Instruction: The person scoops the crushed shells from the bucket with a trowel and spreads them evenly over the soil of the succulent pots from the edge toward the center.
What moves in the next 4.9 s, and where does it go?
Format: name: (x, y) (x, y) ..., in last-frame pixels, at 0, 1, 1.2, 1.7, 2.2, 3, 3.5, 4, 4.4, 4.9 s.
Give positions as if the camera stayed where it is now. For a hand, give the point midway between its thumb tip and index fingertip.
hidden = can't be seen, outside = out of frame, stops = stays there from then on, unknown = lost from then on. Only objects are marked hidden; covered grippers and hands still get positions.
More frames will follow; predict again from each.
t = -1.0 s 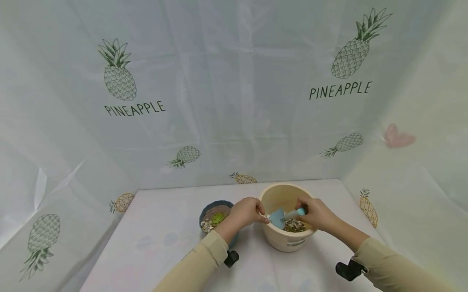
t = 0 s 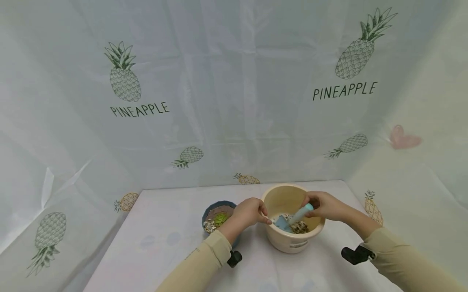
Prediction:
light blue trowel: (292, 220) (306, 216) (307, 216) (304, 207) (291, 199) (250, 206) (248, 211) (249, 217) (241, 213) (239, 210)
left hand: (270, 223) (271, 224) (271, 224) (269, 224) (247, 225) (213, 231) (209, 230) (207, 225) (208, 221) (209, 221)
right hand: (306, 215) (326, 203) (328, 202) (329, 195) (317, 185) (272, 193) (270, 200) (272, 206) (262, 202) (259, 199)

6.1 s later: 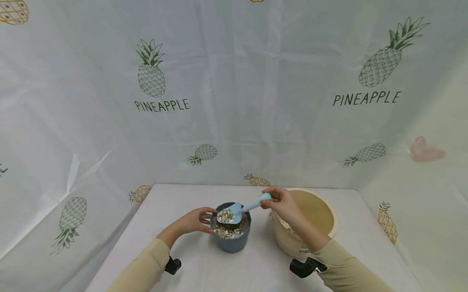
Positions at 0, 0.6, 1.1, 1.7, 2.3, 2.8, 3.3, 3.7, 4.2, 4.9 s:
light blue trowel: (244, 208) (239, 212) (236, 212) (236, 216) (234, 209) (236, 209) (237, 208) (240, 207) (246, 204) (301, 198)
left hand: (216, 225) (215, 228) (214, 228) (214, 227) (213, 228) (213, 228) (213, 228) (213, 228) (219, 216) (261, 219)
right hand: (263, 199) (256, 203) (248, 206) (248, 209) (245, 200) (249, 200) (249, 200) (253, 200) (262, 199) (326, 198)

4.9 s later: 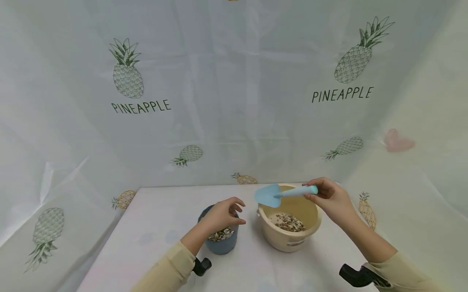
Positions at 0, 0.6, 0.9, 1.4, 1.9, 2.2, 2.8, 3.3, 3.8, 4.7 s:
light blue trowel: (284, 194) (298, 207) (296, 210) (299, 205) (300, 208) (302, 212) (304, 218) stops
left hand: (247, 217) (268, 220) stops
right hand: (308, 192) (318, 204) (312, 206) (315, 204) (315, 208) (316, 211) (316, 213) (315, 213) (315, 212) (323, 206)

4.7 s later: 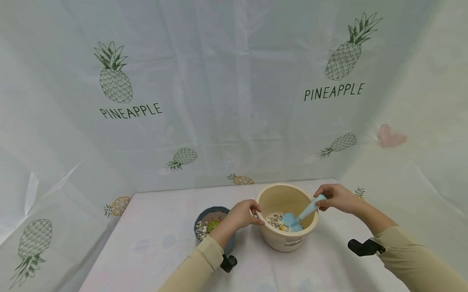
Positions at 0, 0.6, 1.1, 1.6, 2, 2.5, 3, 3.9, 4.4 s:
light blue trowel: (302, 216) (301, 212) (292, 201) (270, 202) (255, 208) (246, 218) (245, 221) (241, 219) (237, 219)
left hand: (265, 222) (264, 221) (250, 211) (223, 213) (204, 222) (197, 233) (203, 229) (202, 230) (201, 236)
right hand: (319, 204) (321, 197) (317, 187) (295, 189) (278, 194) (269, 205) (268, 208) (264, 206) (261, 209)

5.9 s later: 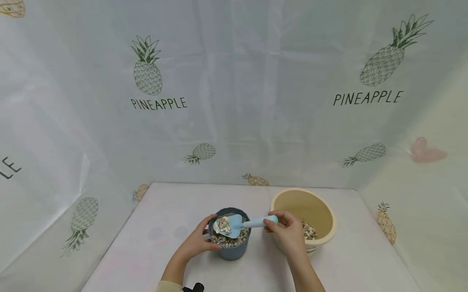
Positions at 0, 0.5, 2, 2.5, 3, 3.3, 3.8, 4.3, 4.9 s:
light blue trowel: (245, 225) (241, 225) (233, 225) (236, 224) (236, 222) (236, 218) (238, 216) (236, 216) (258, 207)
left hand: (219, 233) (217, 238) (215, 242) (215, 242) (215, 241) (215, 240) (215, 240) (212, 241) (235, 230)
right hand: (269, 221) (263, 220) (243, 215) (249, 217) (250, 211) (250, 209) (252, 209) (246, 210) (274, 204)

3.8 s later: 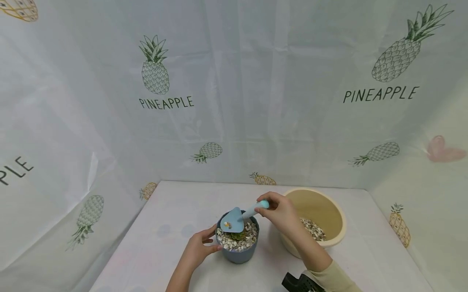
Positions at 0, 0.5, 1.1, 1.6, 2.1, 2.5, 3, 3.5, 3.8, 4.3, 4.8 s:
light blue trowel: (244, 216) (243, 215) (265, 207) (299, 201) (320, 210) (319, 215) (318, 216) (307, 221) (307, 224) (311, 226) (319, 226)
left hand: (221, 239) (219, 239) (242, 229) (285, 231) (293, 228) stops
right hand: (259, 209) (253, 209) (281, 204) (319, 202) (339, 211) (334, 215) (328, 217) (321, 225) (323, 229) (327, 225) (336, 220)

